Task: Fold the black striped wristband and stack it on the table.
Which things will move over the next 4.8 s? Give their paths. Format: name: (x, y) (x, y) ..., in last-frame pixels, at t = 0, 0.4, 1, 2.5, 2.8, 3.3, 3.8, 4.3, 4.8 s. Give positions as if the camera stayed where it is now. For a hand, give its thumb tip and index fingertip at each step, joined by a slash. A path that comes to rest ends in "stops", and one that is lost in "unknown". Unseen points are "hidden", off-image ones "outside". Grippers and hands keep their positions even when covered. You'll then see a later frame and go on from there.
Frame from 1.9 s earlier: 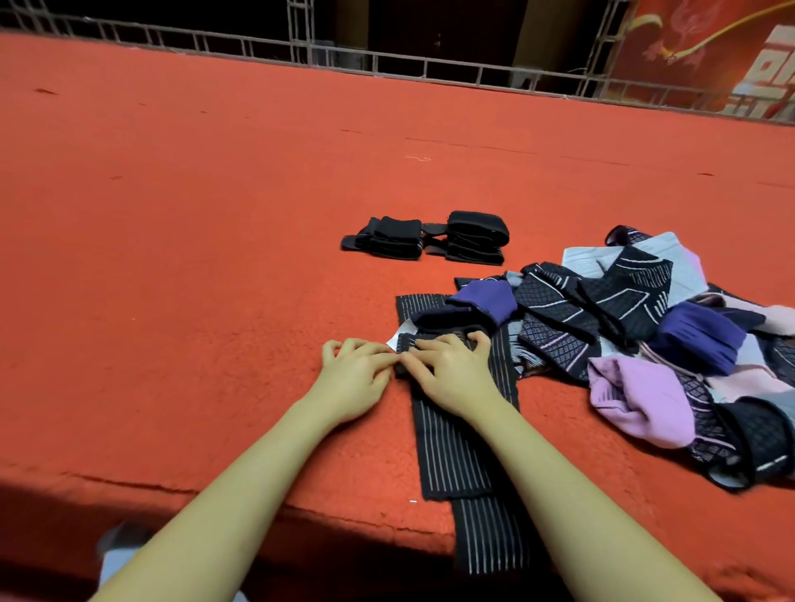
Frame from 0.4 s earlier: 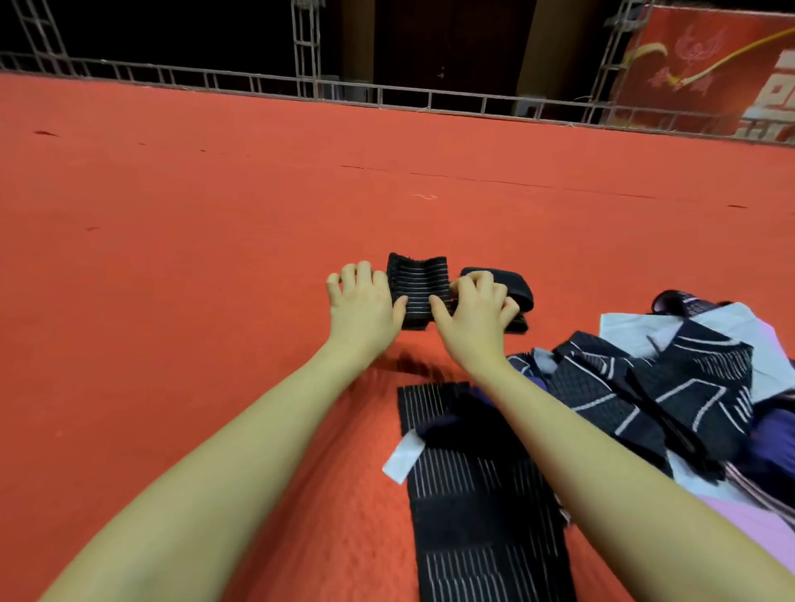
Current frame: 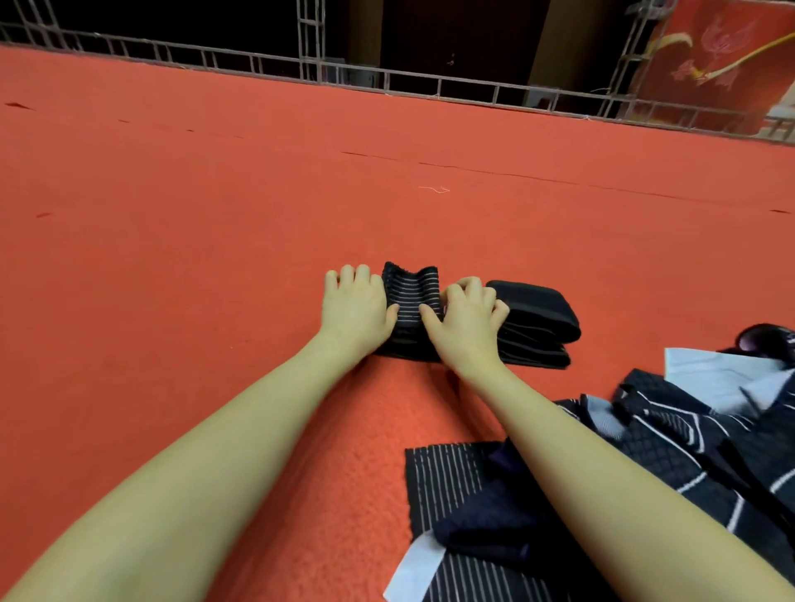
black striped wristband: (453, 509) (453, 509) (453, 509) (453, 509) (453, 509) (453, 509) (467, 546) (453, 529) (463, 475)
purple and navy sleeve with white tag: (509, 515) (509, 515) (509, 515) outside outside stops
left hand: (395, 297)/(368, 279) (392, 322)/(390, 292) (420, 403)/(417, 355) (567, 545)/(559, 475) (454, 545)/(445, 476) (460, 463)/(436, 435) (432, 477)/(430, 474) (373, 449)/(387, 431) (301, 500)/(330, 451)
right hand: (427, 301)/(445, 297) (408, 330)/(414, 300) (446, 407)/(441, 387) (668, 497)/(643, 452) (513, 545)/(536, 502) (491, 571)/(504, 488) (476, 482)/(477, 441) (444, 537)/(456, 491) (488, 568)/(497, 591)

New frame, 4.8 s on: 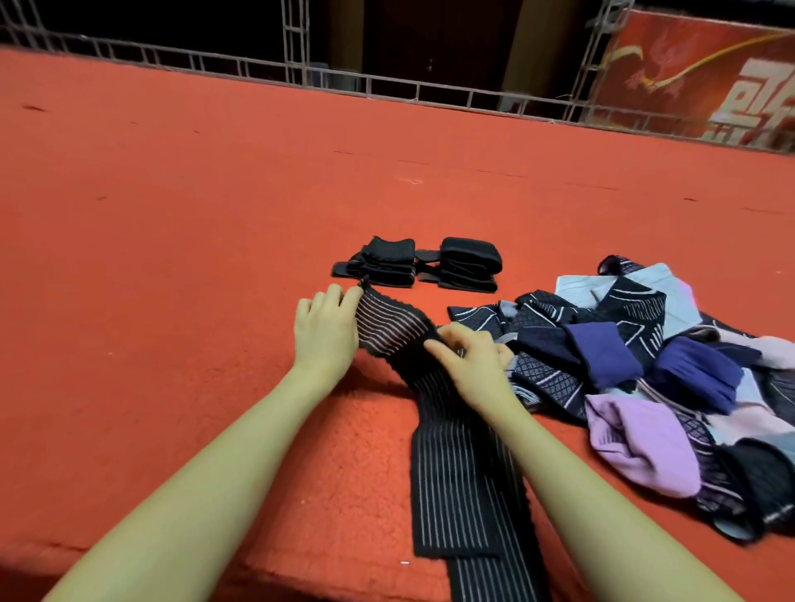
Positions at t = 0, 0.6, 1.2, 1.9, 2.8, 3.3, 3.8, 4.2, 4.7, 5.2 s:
black striped wristband: (435, 397) (503, 333) (453, 355) (446, 344) (441, 347) (449, 339) (464, 327) (483, 334) (381, 339) (367, 336)
left hand: (333, 328)/(347, 303) (419, 302)/(418, 293) (370, 349)/(353, 335) (427, 363)/(440, 332) (430, 372)/(431, 344) (426, 364)/(430, 331) (503, 347)/(503, 320) (479, 338)/(483, 312) (354, 343)/(350, 333) (356, 340)/(361, 322)
right hand: (425, 337)/(429, 344) (518, 286)/(500, 284) (476, 324)/(468, 307) (449, 418)/(440, 385) (451, 449)/(443, 415) (499, 340)/(493, 336) (575, 304)/(574, 290) (521, 292)/(520, 281) (377, 308)/(382, 307) (372, 328)/(365, 313)

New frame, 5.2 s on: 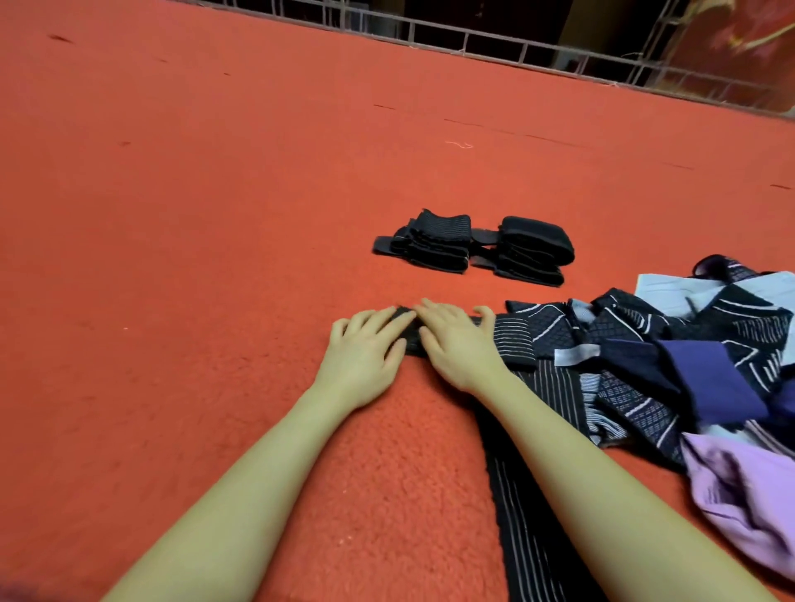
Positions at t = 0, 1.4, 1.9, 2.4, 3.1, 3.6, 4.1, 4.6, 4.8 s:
black striped wristband: (416, 333) (484, 328) (470, 337) (466, 333) (532, 352) (514, 388) (481, 381) (504, 382) (499, 383)
left hand: (406, 340)/(410, 315) (502, 368)/(503, 325) (430, 331)/(419, 301) (418, 314)/(410, 308) (462, 322)/(459, 314) (483, 392)/(484, 364) (443, 388)/(447, 356) (484, 393)/(456, 376) (476, 420)/(448, 406)
right hand: (423, 323)/(414, 303) (562, 334)/(550, 339) (539, 334)/(529, 329) (531, 325)/(519, 323) (624, 336)/(614, 330) (565, 350)/(560, 354) (467, 374)/(470, 386) (528, 392)/(553, 398) (531, 393)/(544, 396)

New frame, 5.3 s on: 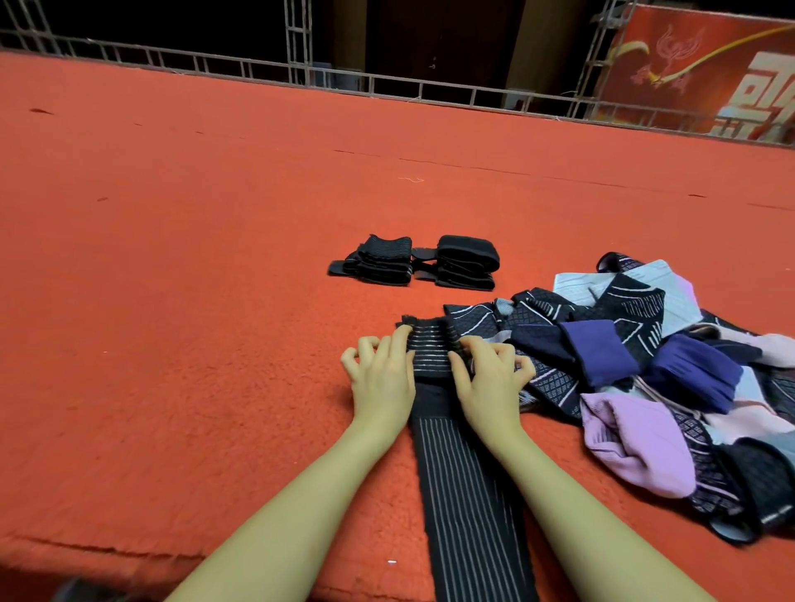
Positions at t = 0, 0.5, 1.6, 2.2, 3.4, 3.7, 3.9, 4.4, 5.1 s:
black striped wristband: (429, 349) (418, 354) (388, 330) (398, 331) (392, 249) (386, 244) stops
black striped wristband: (462, 462) (462, 462) (462, 462) (462, 462) (462, 462) (462, 462) (462, 462) (462, 462) (433, 422)
left hand: (409, 351)/(406, 333) (402, 352)/(395, 307) (370, 333)/(370, 313) (378, 329)/(390, 303) (386, 232)/(389, 229) (381, 258)/(383, 246) (380, 258)/(381, 239) (400, 301)/(396, 285) (412, 340)/(407, 341)
right hand: (453, 354)/(457, 347) (437, 372)/(432, 359) (404, 389)/(398, 364) (412, 335)/(425, 297) (403, 244)/(404, 241) (395, 251)/(395, 244) (396, 257)/(399, 238) (418, 311)/(419, 310) (428, 329)/(427, 328)

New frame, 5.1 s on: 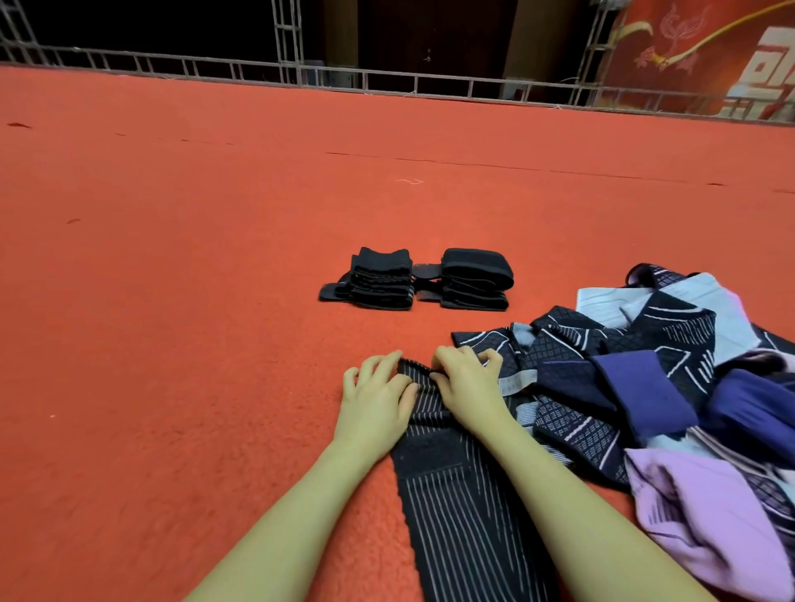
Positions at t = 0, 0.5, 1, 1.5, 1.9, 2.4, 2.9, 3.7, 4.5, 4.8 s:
black striped wristband: (445, 484) (448, 493) (449, 492) (413, 332) (467, 320) (495, 389) (445, 354) (420, 330) (435, 392) (440, 403)
left hand: (415, 384)/(410, 381) (408, 367)/(405, 342) (423, 302)/(423, 302) (384, 81)/(379, 88) (484, 125)/(473, 130) (479, 322)/(483, 302) (407, 262)/(415, 255) (395, 226)/(398, 225) (418, 417)/(420, 416) (437, 431)/(436, 428)
right hand: (435, 367)/(433, 365) (448, 361)/(446, 362) (473, 304)/(467, 300) (444, 89)/(437, 87) (530, 122)/(510, 99) (547, 347)/(542, 308) (470, 357)/(502, 309) (463, 273)/(462, 265) (476, 447)/(486, 444) (476, 445)/(485, 439)

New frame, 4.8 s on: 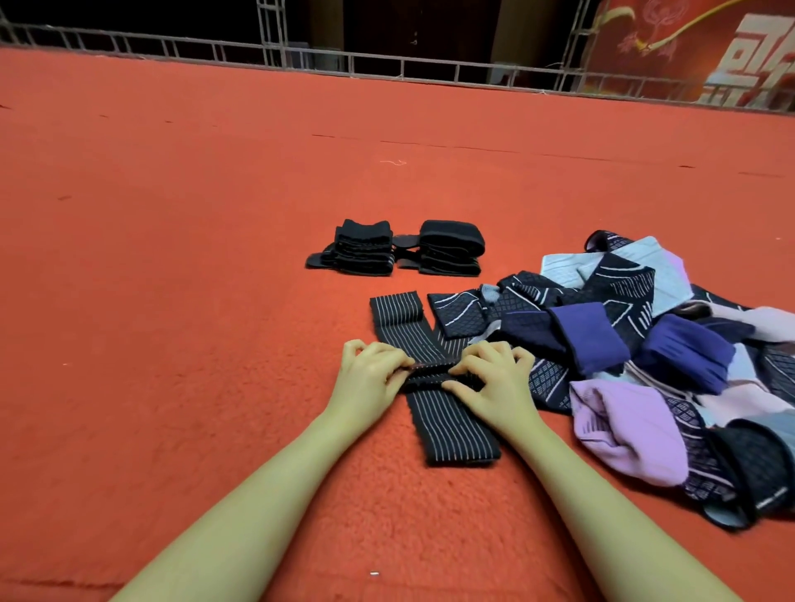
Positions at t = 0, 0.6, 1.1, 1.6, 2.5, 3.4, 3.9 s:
black striped wristband: (412, 345) (415, 337) (412, 335) (413, 331) (411, 337) (395, 353) (397, 333)
left hand: (409, 367)/(409, 367) (415, 346)/(419, 336) (404, 344)/(407, 335) (402, 324)/(402, 319) (399, 335)/(400, 332) (376, 375)/(380, 367) (379, 302)/(377, 300)
right hand: (442, 379)/(452, 376) (442, 386)/(459, 347) (451, 392)/(432, 350) (436, 403)/(417, 373) (433, 334)/(430, 328) (409, 334)/(393, 346) (419, 323)/(423, 304)

